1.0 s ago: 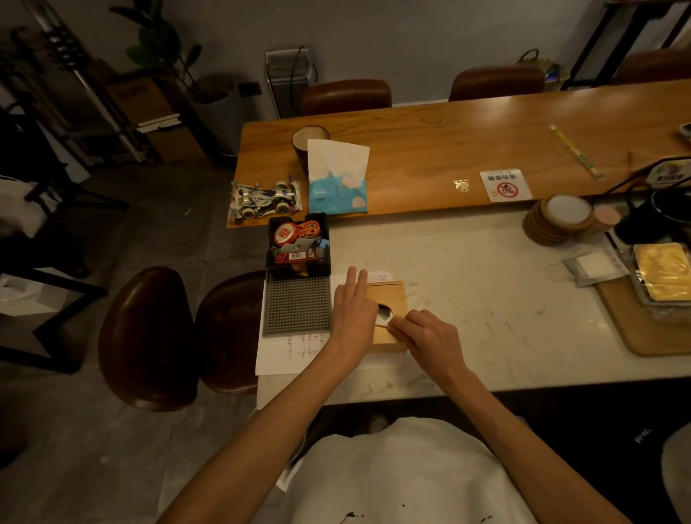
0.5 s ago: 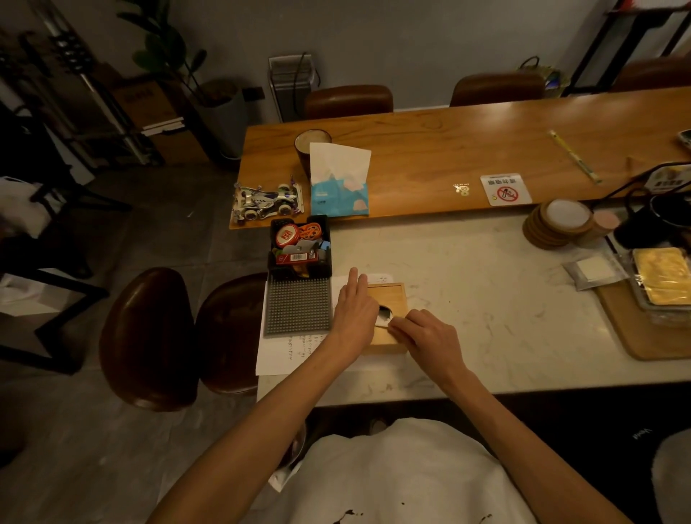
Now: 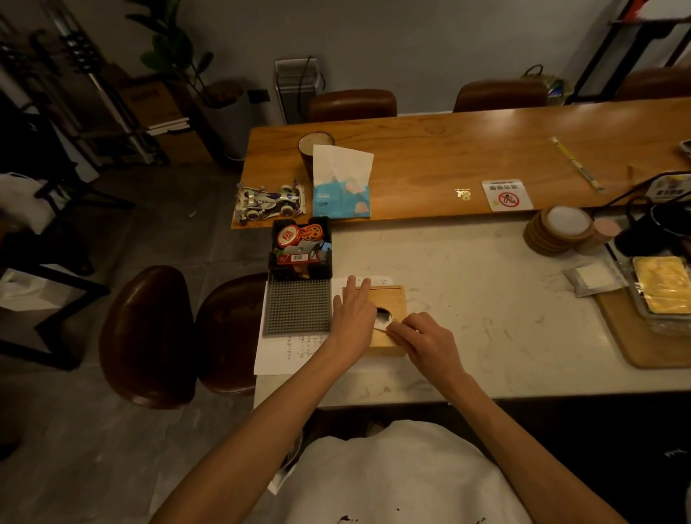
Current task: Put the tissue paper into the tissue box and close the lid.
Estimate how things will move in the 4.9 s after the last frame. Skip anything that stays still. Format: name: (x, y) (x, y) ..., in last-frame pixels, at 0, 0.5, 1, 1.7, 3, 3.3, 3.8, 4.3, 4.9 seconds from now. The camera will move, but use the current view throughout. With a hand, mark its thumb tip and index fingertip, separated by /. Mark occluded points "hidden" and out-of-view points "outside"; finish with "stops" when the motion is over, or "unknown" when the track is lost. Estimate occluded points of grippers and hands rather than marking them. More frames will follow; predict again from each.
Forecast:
white tissue paper: (383, 322) (376, 318) (367, 316) (374, 314) (374, 308) (370, 308) (372, 309) (373, 310) (383, 300)
left hand: (359, 321)/(366, 321) (360, 316)/(365, 317) (357, 308)/(364, 303) (370, 308)/(370, 310) (363, 306)/(361, 306) (354, 307)/(356, 310) (357, 310)/(356, 312) (356, 308)/(357, 310) (350, 295)/(372, 290)
right hand: (395, 330)/(394, 329) (381, 307)/(389, 314) (374, 314)/(371, 310) (373, 303)/(376, 302) (380, 302)/(382, 301) (381, 306)/(382, 305) (386, 308)/(387, 305) (388, 308)/(388, 307) (431, 286)/(397, 289)

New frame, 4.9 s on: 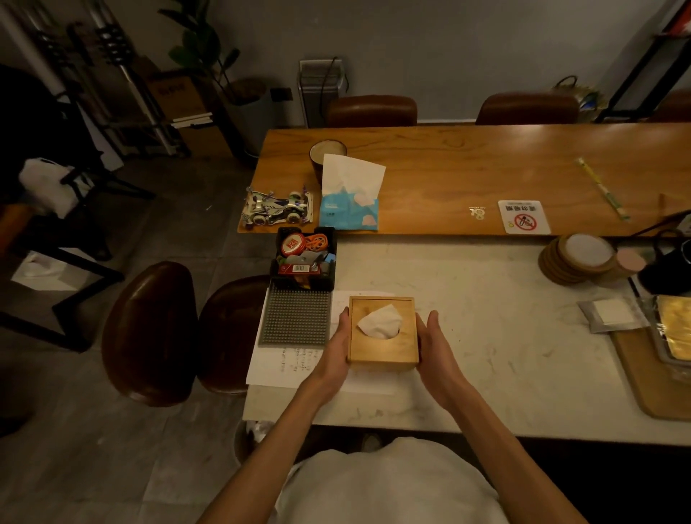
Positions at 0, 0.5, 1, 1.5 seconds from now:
square wooden tissue box: (383, 332) (402, 268) (404, 255) (404, 253)
white tissue paper: (380, 322) (399, 255) (402, 242) (403, 241)
left hand: (347, 314)/(370, 310) (379, 250)/(378, 254) (377, 230)/(395, 239) (386, 249)/(374, 240)
right hand: (432, 312)/(396, 311) (447, 239)/(414, 245) (446, 232)/(417, 235) (449, 242)/(432, 249)

